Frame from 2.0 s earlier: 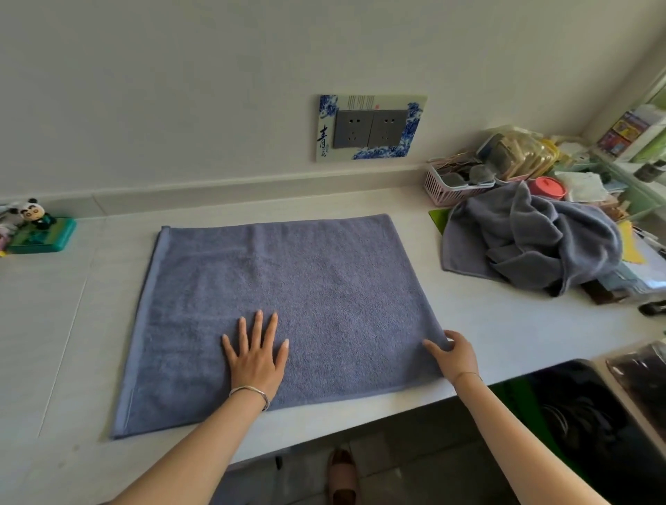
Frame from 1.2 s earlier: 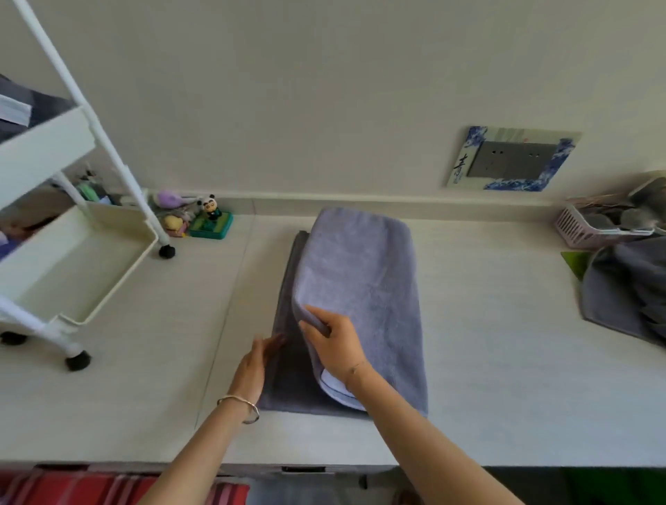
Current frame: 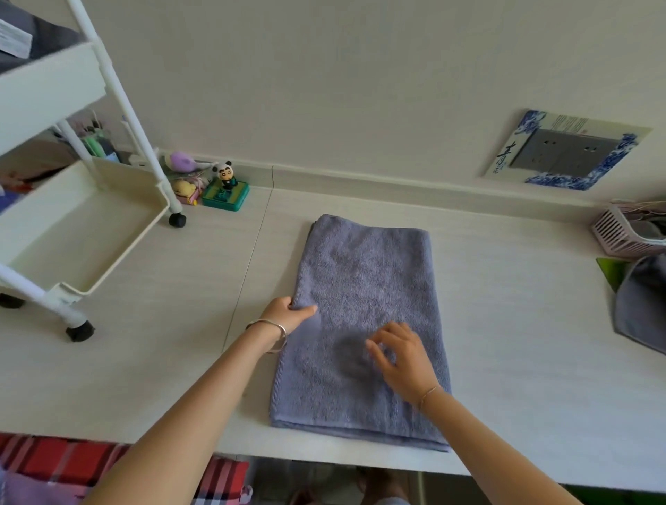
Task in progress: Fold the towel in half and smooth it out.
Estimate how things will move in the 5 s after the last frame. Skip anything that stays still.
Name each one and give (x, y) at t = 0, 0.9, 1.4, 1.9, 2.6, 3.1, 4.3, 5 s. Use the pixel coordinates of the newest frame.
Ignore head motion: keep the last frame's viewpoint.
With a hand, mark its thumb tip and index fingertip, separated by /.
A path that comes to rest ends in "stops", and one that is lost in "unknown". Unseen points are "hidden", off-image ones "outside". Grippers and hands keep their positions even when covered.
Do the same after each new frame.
left hand: (317, 307)/(308, 310) (310, 215)/(301, 208) (354, 245)/(336, 225) (356, 310)/(349, 291) (352, 424)/(357, 370) (315, 440)/(355, 369) (299, 266)/(309, 296) (311, 292)/(304, 302)
right hand: (367, 340)/(367, 346) (399, 241)/(400, 229) (389, 247)/(397, 228) (366, 306)/(366, 284) (385, 408)/(378, 368) (395, 436)/(384, 390) (433, 305)/(436, 301) (440, 315)/(451, 334)

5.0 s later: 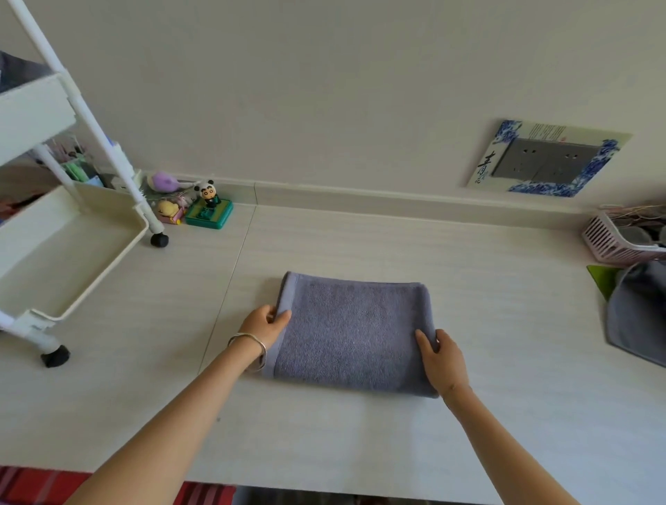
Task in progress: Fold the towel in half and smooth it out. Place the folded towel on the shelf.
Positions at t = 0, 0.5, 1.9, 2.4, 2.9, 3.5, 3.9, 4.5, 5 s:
gray-purple towel: (352, 333) (349, 333) (358, 339) (319, 291) (76, 124) outside outside outside outside
left hand: (289, 310)/(281, 320) (290, 303)/(283, 302) (296, 343)/(270, 346) (233, 297)/(235, 290) outside outside outside outside outside
right hand: (420, 331)/(431, 351) (396, 320)/(408, 295) (412, 346)/(424, 367) (390, 276)/(379, 281) (170, 70)/(179, 94) outside outside outside outside

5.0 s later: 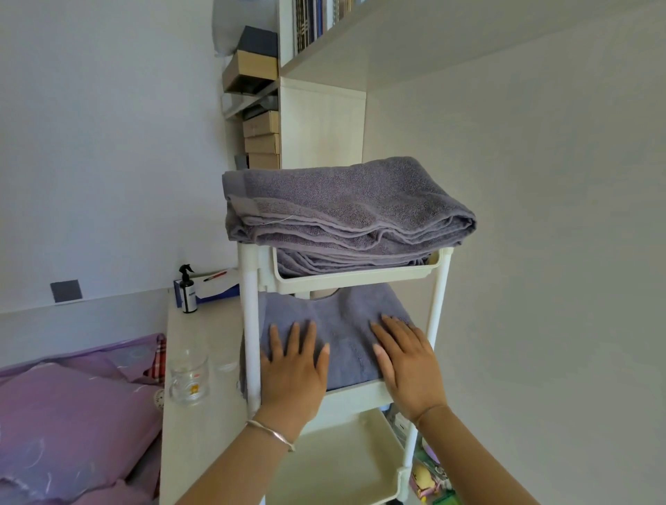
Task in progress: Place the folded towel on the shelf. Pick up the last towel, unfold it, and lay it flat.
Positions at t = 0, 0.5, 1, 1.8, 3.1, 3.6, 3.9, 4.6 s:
left hand: (329, 338)/(311, 312) (334, 357)/(306, 332) (448, 451)/(426, 380) unknown
right hand: (375, 340)/(372, 329) (372, 358)/(372, 332) outside/(553, 442) unknown

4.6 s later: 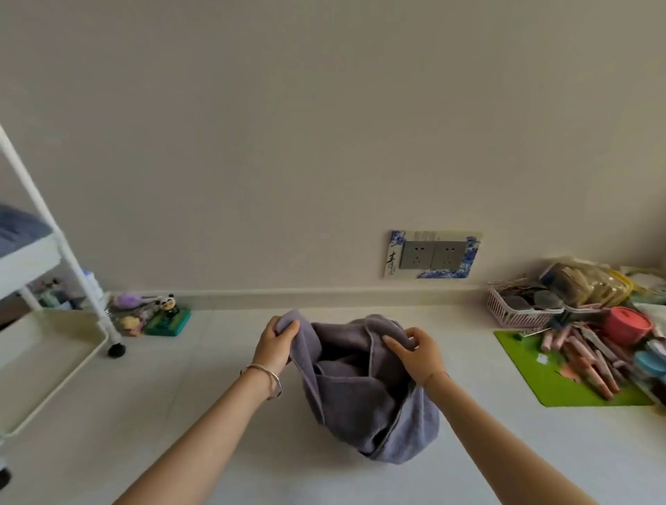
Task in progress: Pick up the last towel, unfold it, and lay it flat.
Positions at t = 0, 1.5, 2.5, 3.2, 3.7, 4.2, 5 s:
gray-purple towel with tag: (364, 383) (317, 424) (336, 436) (347, 444) (364, 426) (361, 426) (432, 408)
left hand: (296, 324)/(298, 324) (326, 328)/(311, 340) (393, 392)/(386, 388) (345, 378)/(339, 384) (407, 451)/(381, 450) (399, 492)/(387, 473) (408, 288)/(411, 299)
right hand: (384, 340)/(396, 344) (384, 374)/(392, 377) (509, 429)/(532, 432) (442, 380)/(448, 403) (416, 418)/(414, 393) (410, 477)/(402, 429) (534, 338)/(516, 345)

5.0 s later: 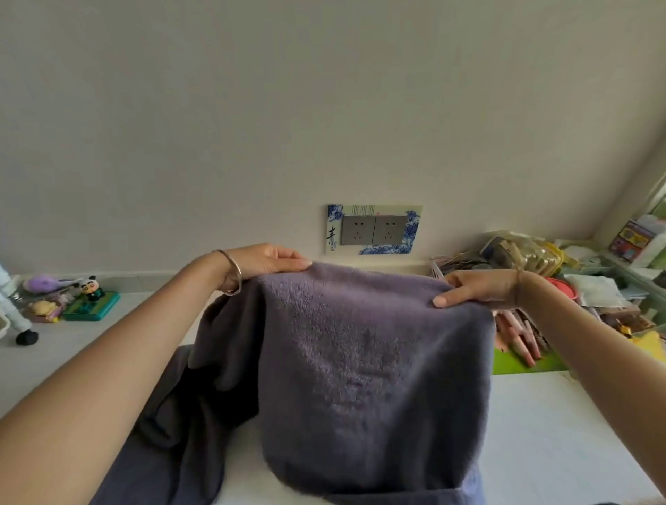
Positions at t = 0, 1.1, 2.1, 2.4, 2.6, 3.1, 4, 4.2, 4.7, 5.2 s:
gray-purple towel with tag: (302, 385) (298, 388) (306, 387) (306, 386) (306, 385) (306, 388) (321, 389) (300, 391) (237, 386) (260, 400)
left hand: (311, 262)/(316, 273) (399, 366)/(386, 342) (428, 382)/(422, 373) (429, 380)/(414, 356) (429, 380)/(413, 354) (440, 380)/(429, 360) (200, 380)/(191, 369) (185, 385)/(185, 377) (153, 315)/(167, 328) (147, 334)/(148, 321)
right hand: (431, 309)/(424, 318) (453, 353)/(452, 358) (457, 379)/(466, 400) (501, 407)/(521, 443) (516, 394)/(532, 435) (514, 373)/(521, 380) (223, 373)/(235, 342) (215, 386)/(226, 361) (214, 313)/(223, 325) (236, 324)/(235, 312)

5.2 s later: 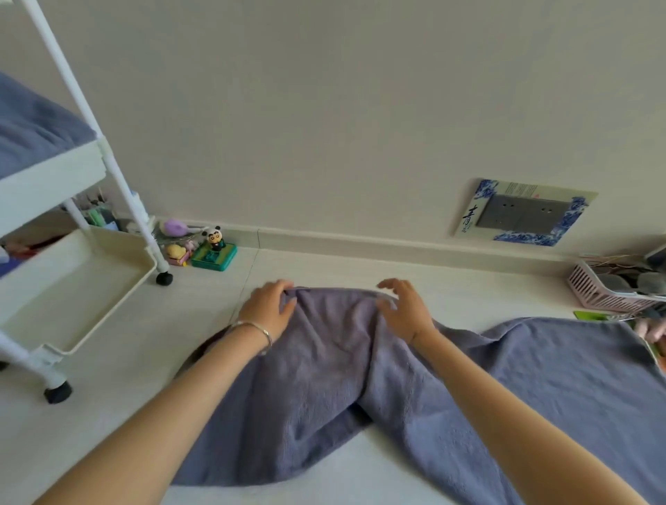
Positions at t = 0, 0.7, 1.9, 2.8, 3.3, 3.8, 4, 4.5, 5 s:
gray-purple towel with tag: (411, 390) (398, 387) (387, 370) (383, 375) (360, 389) stops
left hand: (293, 299)/(288, 284) (231, 337)/(232, 339) (280, 368)/(273, 352) (286, 381)/(277, 375) (284, 418)/(271, 370) (351, 389)/(336, 355) (383, 365)/(357, 342) (521, 385)/(496, 353) (546, 380)/(519, 348)
right hand: (381, 302)/(378, 289) (306, 345)/(320, 356) (294, 334)/(299, 314) (394, 367)/(384, 357) (342, 435)/(331, 404) (462, 386)/(469, 363) (482, 386)/(490, 362) (566, 393)/(568, 371) (652, 372)/(655, 372)

